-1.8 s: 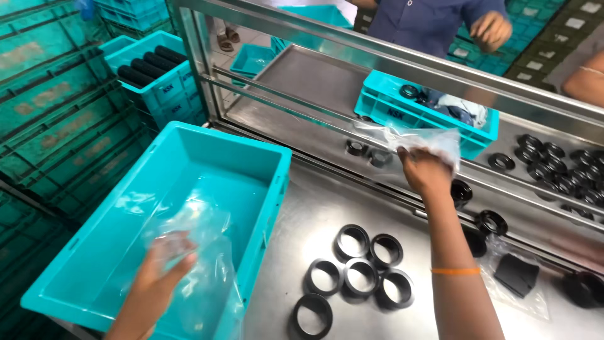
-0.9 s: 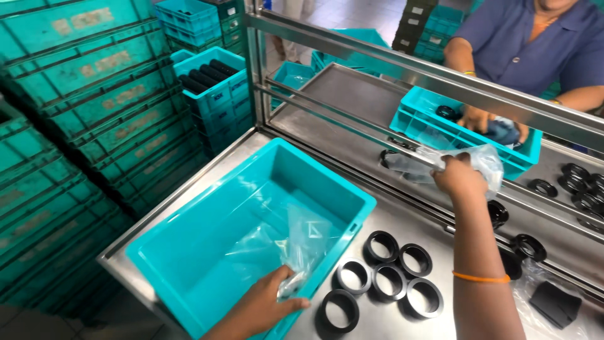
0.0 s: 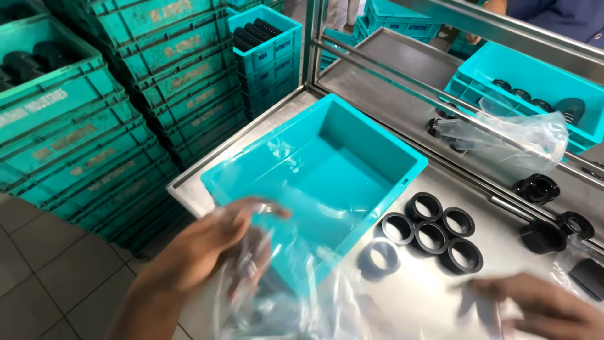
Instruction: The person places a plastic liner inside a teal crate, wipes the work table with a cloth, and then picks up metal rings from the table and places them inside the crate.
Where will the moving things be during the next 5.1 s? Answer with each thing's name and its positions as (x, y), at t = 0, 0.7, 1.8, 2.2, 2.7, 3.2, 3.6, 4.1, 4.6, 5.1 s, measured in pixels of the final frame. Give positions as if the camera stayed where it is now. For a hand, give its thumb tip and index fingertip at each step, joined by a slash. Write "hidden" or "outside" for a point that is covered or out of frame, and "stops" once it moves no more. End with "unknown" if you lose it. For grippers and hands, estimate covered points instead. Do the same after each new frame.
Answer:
clear plastic liner: (293, 288) (335, 195) (316, 198) (314, 192) (303, 178) stops
black metal ring: (379, 258) (379, 258) (379, 258) (379, 258) (381, 254) (389, 251) (388, 222) (378, 254) (319, 206) (317, 254)
black metal ring: (396, 229) (396, 229) (396, 229) (396, 229) (396, 229) (396, 229) (398, 231) (394, 267) (314, 218) (307, 260)
black metal ring: (429, 238) (429, 238) (429, 238) (429, 238) (429, 238) (429, 238) (429, 244) (418, 249) (449, 260) (338, 224)
black metal ring: (462, 256) (462, 256) (462, 256) (462, 256) (461, 260) (471, 260) (435, 235) (429, 242) (444, 243) (344, 217)
left hand: (243, 209)/(283, 216) (313, 108)/(305, 100) (356, 160)/(352, 139) (357, 159)/(354, 134) (399, 302)/(401, 256) (411, 279)/(407, 271) (409, 251)/(405, 237) (408, 282)/(390, 266) (336, 225)/(328, 211) (325, 253)/(323, 252)
right hand: (510, 319)/(483, 291) (411, 161)/(414, 163) (347, 214)/(352, 178) (298, 249)/(302, 241) (445, 273)/(458, 261) (466, 261)/(474, 264) (429, 247)/(437, 241) (407, 263)/(427, 248) (441, 245)/(441, 250) (339, 217)/(322, 196)

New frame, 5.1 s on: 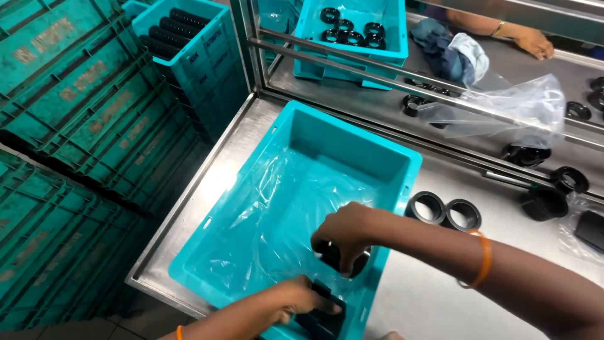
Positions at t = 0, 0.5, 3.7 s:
black metal ring: (326, 302) (319, 310) (283, 250)
black metal ring: (340, 262) (323, 288) (292, 233)
black metal ring: (343, 251) (329, 270) (302, 221)
left hand: (337, 311)/(333, 302) (328, 305)/(293, 275) (253, 233)/(275, 200)
right hand: (344, 274)/(314, 245) (329, 282)/(313, 248) outside

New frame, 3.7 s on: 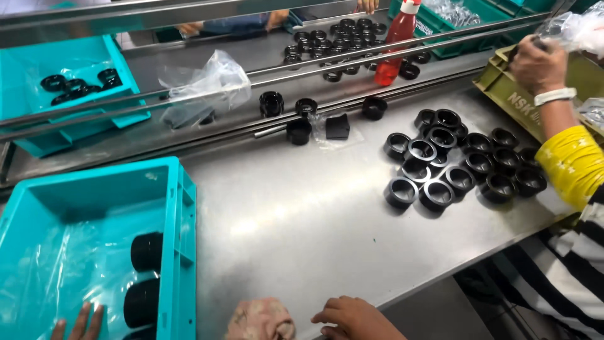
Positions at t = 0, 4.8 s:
right hand: (323, 333)/(317, 325) (571, 113)/(571, 114)

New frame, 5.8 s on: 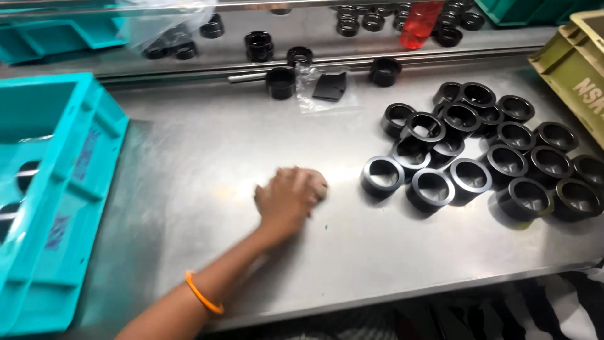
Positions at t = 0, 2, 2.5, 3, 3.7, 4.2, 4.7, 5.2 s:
pink cloth: (304, 189) (166, 278) (192, 280) stops
black metal ring: (382, 177) (382, 177) (383, 166) (307, 158) (301, 150) (298, 151) (293, 152) (269, 155)
left hand: (311, 198)/(306, 178) (170, 296)/(176, 283) (244, 223)/(246, 206) (292, 143)/(307, 154) (304, 167)/(308, 157) (302, 167)/(309, 159) (280, 150)/(292, 154) (236, 142)/(271, 132)

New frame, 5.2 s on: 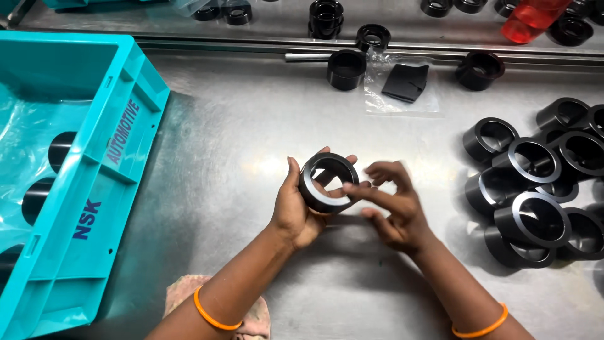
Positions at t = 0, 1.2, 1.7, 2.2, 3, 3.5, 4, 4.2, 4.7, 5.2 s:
pink cloth: (217, 308) (217, 308) (217, 308) (217, 308) (217, 308) (217, 308) (217, 308) (217, 308) outside (128, 330)
black metal ring: (328, 182) (234, 168) stops
black metal ring: (528, 164) (493, 166) (387, 199) (382, 199) (344, 180) (330, 195) (304, 179) (299, 174) (287, 162) (287, 162)
left hand: (287, 157)/(331, 147) (300, 167)/(295, 136) (394, 231)/(395, 215) (392, 233)/(394, 215) (306, 165)/(348, 175) (316, 165)/(326, 152) (329, 201)/(323, 138) (349, 204)/(356, 172) outside/(232, 338) (262, 284)/(246, 250)
right hand: (357, 216)/(344, 188) (462, 171)/(482, 161) (376, 191)/(372, 173) (375, 201)/(371, 186) (353, 201)/(361, 161) (333, 243)/(322, 202) (363, 211)/(362, 197) (363, 220)/(360, 203) (360, 227)/(356, 206) (461, 159)/(480, 140)

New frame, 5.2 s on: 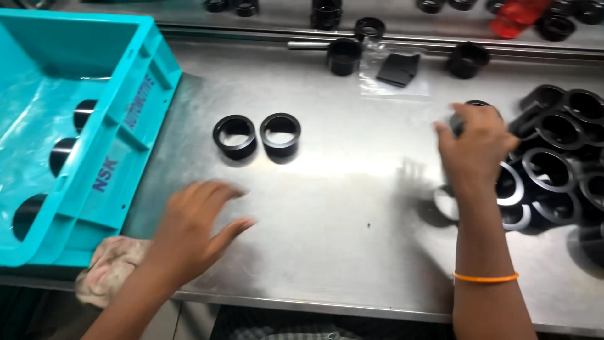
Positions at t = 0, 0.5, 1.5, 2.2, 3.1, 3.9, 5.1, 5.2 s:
black metal ring: (500, 185) (497, 167) (384, 143) (381, 142) (341, 137) (326, 131) (302, 131) (302, 131)
black metal ring: (472, 115) (472, 115) (472, 115) (472, 115) (472, 115) (436, 127) (384, 144) (383, 148)
left hand: (251, 223)/(239, 197) (363, 143)/(362, 134) (385, 170)/(388, 159) (384, 169)/(387, 154) (317, 115)/(353, 114) (343, 148)/(333, 90) (385, 170)/(388, 164) (386, 173)/(388, 165)
right hand: (431, 131)/(447, 114) (451, 164)/(473, 149) (377, 147)/(382, 127) (378, 148)/(373, 129) (369, 157)/(361, 139) (414, 141)/(405, 124) (375, 152)/(374, 135) (373, 159)/(368, 148)

